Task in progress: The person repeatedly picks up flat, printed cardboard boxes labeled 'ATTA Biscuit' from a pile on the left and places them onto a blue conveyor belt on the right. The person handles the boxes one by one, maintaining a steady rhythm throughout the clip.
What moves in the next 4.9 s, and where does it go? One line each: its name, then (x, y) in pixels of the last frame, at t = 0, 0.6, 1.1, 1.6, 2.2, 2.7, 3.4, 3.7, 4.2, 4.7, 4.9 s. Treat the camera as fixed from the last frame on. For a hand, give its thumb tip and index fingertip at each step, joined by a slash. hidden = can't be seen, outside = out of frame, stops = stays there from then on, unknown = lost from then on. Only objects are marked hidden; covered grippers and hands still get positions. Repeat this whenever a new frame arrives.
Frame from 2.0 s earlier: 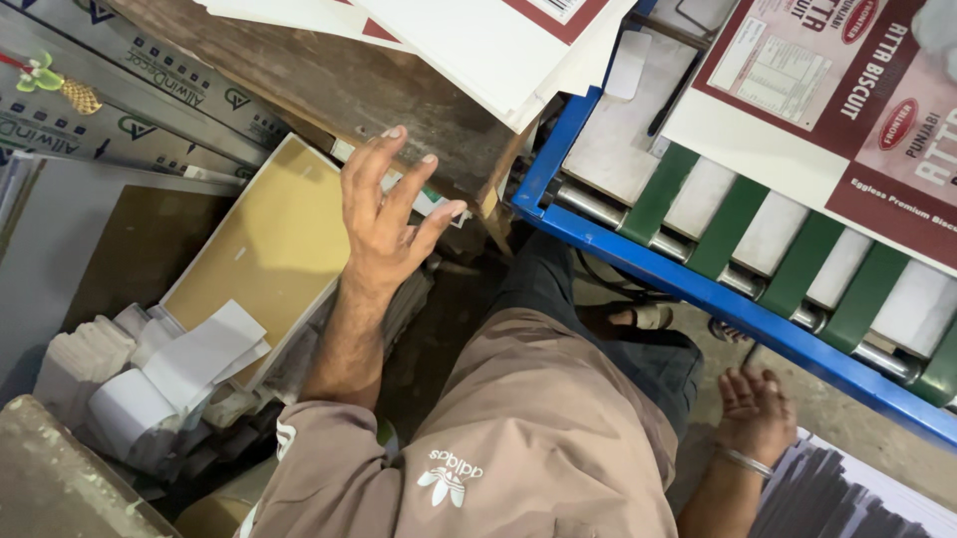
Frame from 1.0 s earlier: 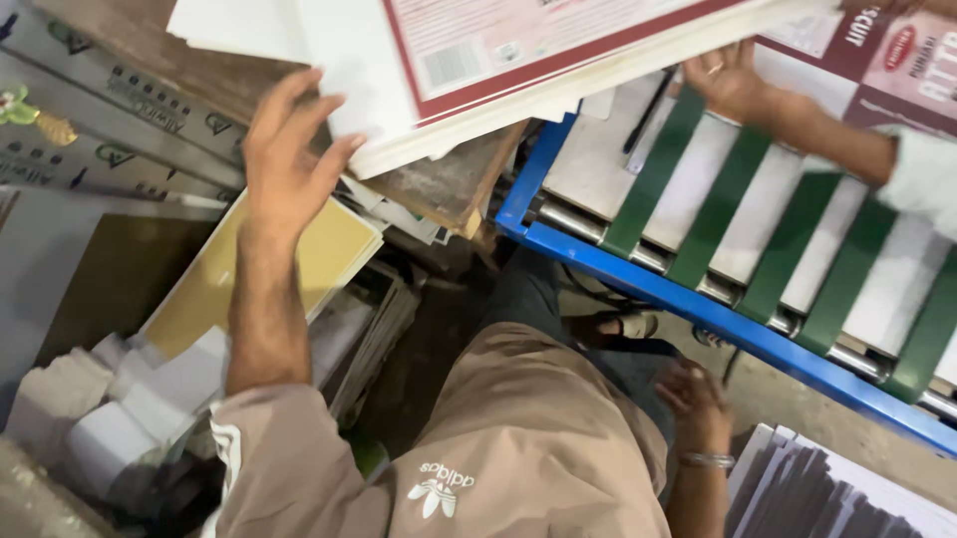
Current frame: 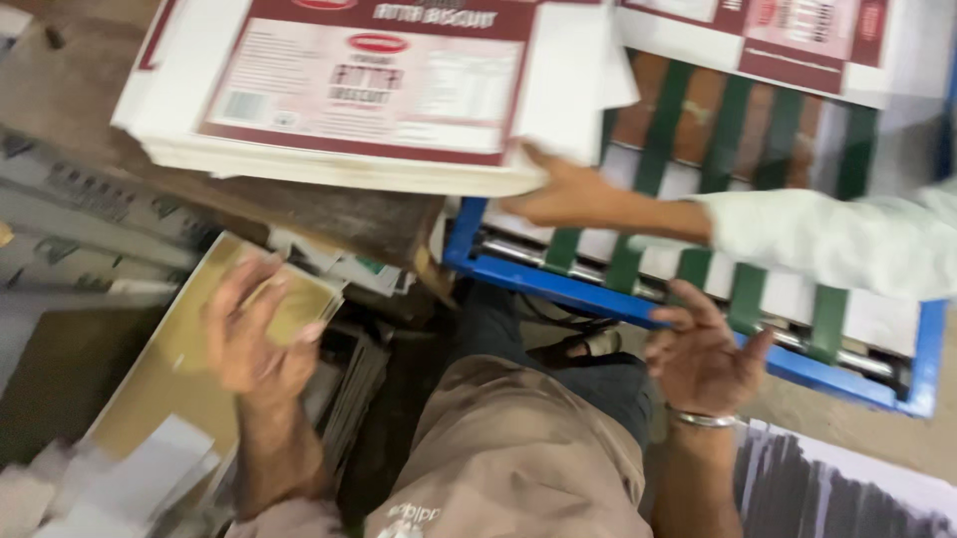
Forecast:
flat printed biscuit box with scuffed edge: (381, 75) (410, 84) (424, 85) (134, 103) hidden hidden hidden hidden hidden hidden hidden
flat printed biscuit box: hidden hidden hidden (399, 93) (465, 112) (749, 81) (751, 68) (737, 77) hidden hidden hidden
flat printed biscuit box: hidden hidden hidden hidden hidden (300, 62) (300, 62) (289, 71) (374, 98) (702, 161) (713, 193)
left hand: (315, 320)/(280, 283) (394, 278)/(377, 183) (277, 224)/(290, 206) (164, 298)/(155, 268) (466, 331)/(477, 288) (564, 136)/(532, 115) (431, 270)/(413, 163) (361, 314)/(380, 220) (432, 224)/(439, 186) (433, 184)/(429, 146) (412, 188)/(421, 152)
right hand: (777, 329)/(673, 292) (671, 315)/(626, 300) (657, 298)/(632, 280) (530, 257)/(473, 228) (637, 124)/(642, 98) (802, 189)/(843, 172) (816, 108)/(816, 105) (785, 151)/(776, 156) (586, 303)/(557, 255) (791, 282)/(797, 271) (788, 324)/(808, 315)

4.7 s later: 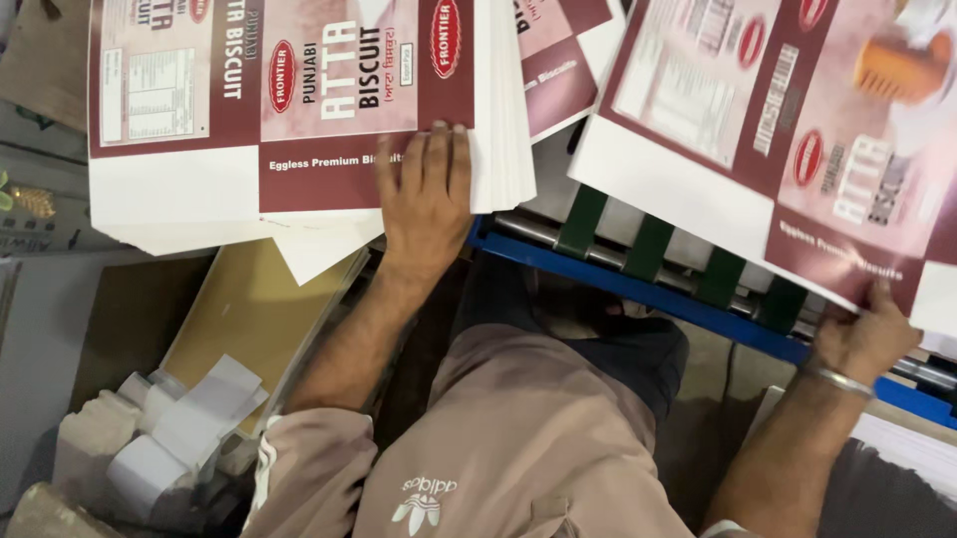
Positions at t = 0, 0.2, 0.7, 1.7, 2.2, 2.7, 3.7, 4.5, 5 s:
flat printed biscuit box: (792, 120) (800, 159) (801, 98) (861, 31) hidden hidden hidden hidden hidden
flat printed biscuit box: (284, 82) (284, 82) (284, 82) (326, 51) (621, 150) (737, 189) (791, 172) (822, 94) (766, 53)
flat printed biscuit box: hidden hidden hidden hidden (272, 71) (272, 71) (272, 71) (272, 71) (265, 106)
left hand: (459, 167)/(454, 125) (436, 169)/(445, 129) (355, 203)/(326, 123) (450, 173)/(449, 120) (463, 229)/(413, 140) (408, 161)/(345, 104) (398, 170)/(400, 144) (402, 196)/(400, 144) (311, 170)/(326, 139)
right hand: (883, 275)/(895, 261) (868, 320)/(897, 310) (877, 218)/(914, 206) (672, 242)/(650, 214) unknown

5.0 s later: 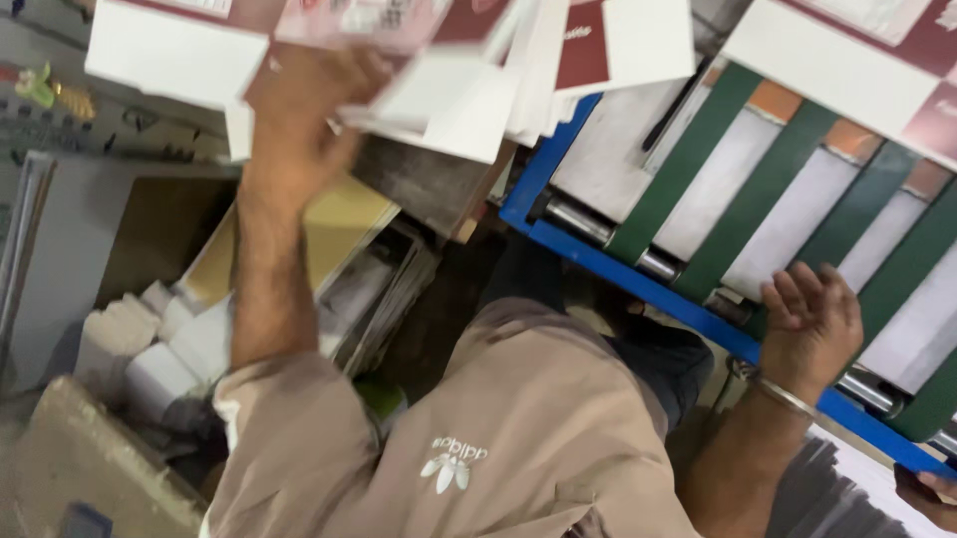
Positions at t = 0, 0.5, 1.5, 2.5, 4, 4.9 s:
flat printed biscuit box: (314, 37) (606, 117) (823, 219) (854, 153) hidden hidden
flat printed biscuit box: hidden (237, 74) (237, 74) outside (840, 194) (823, 214)
left hand: (354, 115)/(376, 83) (586, 282)/(601, 217) (423, 126)/(431, 98) (385, 120)/(397, 80) (439, 117)/(449, 77) (413, 75)/(415, 23)
right hand: (839, 286)/(827, 270) (776, 240)/(773, 207) (914, 402)/(939, 405) (834, 362)/(830, 352) (950, 383)/outside (921, 400)/(942, 387)

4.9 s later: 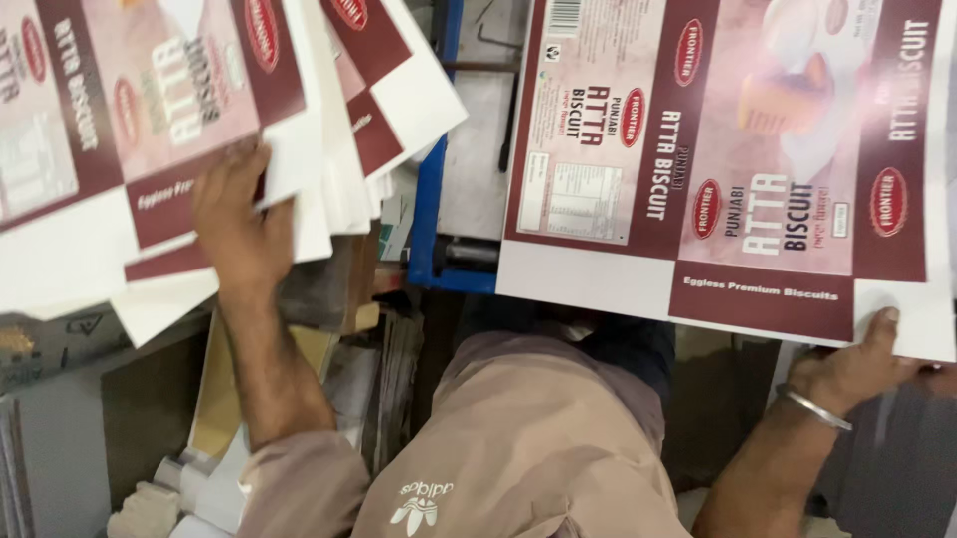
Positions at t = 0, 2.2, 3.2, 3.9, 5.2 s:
flat printed biscuit box: (725, 164) outside hidden hidden hidden
flat printed biscuit box: (127, 112) (173, 8) (675, 84) (710, 87) (580, 91)
flat printed biscuit box: hidden hidden (140, 87) (140, 87) (311, 188)
left hand: (285, 197)/(265, 156) (287, 215)/(264, 193) (404, 276)/(360, 217) (305, 229)/(288, 191) (438, 305)/(436, 264)
right hand: (886, 308)/(903, 287) outside (756, 242)/(782, 222) (805, 226)/(827, 209) (513, 280)/(506, 241)

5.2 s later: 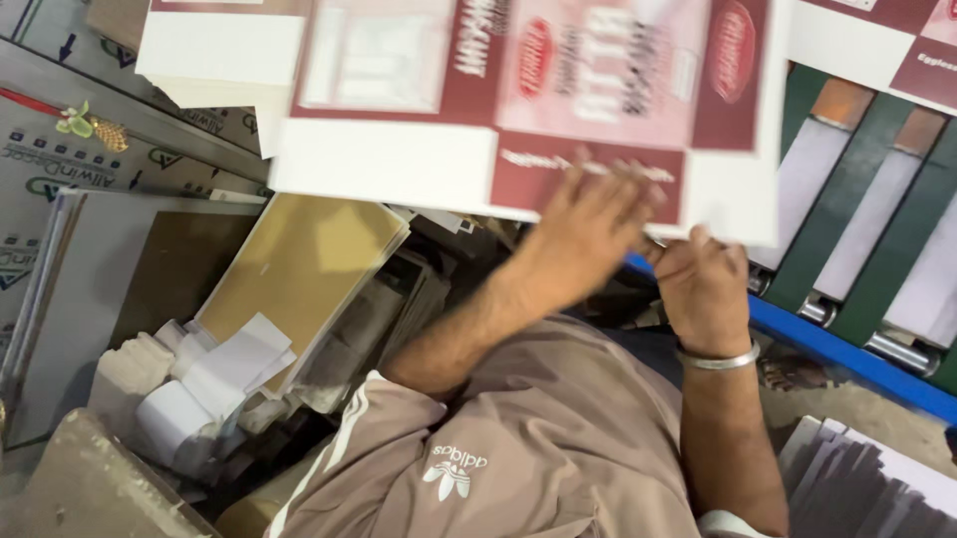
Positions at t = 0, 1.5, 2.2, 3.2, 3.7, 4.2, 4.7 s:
flat printed biscuit box: (538, 82) (893, 133) (935, 51) outside hidden hidden hidden
flat printed biscuit box: (217, 37) (217, 37) (217, 37) (613, 27) (934, 106) outside outside
left hand: (614, 234)/(634, 191) (488, 111)/(457, 80) (483, 115)/(443, 81) (646, 270)/(666, 203) (461, 96)/(462, 53) (459, 111)/(465, 71) (419, 113)/(421, 71)
right hand: (704, 229)/(701, 192) outside (815, 180)/(871, 151) (744, 207)/(746, 188) outside outside (887, 293)/(883, 286)

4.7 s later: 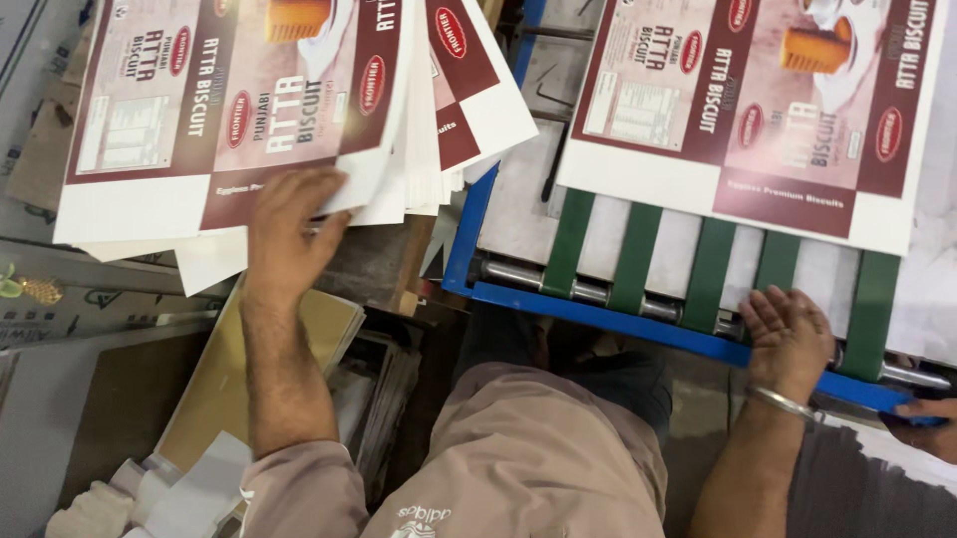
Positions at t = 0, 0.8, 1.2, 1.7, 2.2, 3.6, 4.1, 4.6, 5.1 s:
flat printed biscuit box: (232, 90) (467, 135) (731, 162) (744, 183) (750, 135) hidden hidden hidden hidden
flat printed biscuit box: hidden (244, 99) (244, 99) (244, 99) (244, 99) (659, 156) (741, 198) (745, 159) (737, 122)
flat printed biscuit box: hidden hidden hidden hidden hidden (248, 122) (248, 122) (248, 122) (257, 101)
left hand: (346, 214)/(342, 179) (562, 332)/(562, 275) (410, 217)/(395, 171) (389, 203)/(383, 170) (378, 211)/(376, 183) (461, 248)/(433, 191) (381, 203)/(377, 173) (380, 200)/(371, 171) (349, 219)/(355, 172)
right hand: (799, 297)/(795, 290) (649, 259)/(650, 236) (869, 315)/(895, 298) (887, 342)/(915, 319) (844, 284)/(832, 280) (818, 283)/(833, 257) (879, 371)/(896, 357) (881, 295)/(885, 284) (766, 281)/(754, 273)

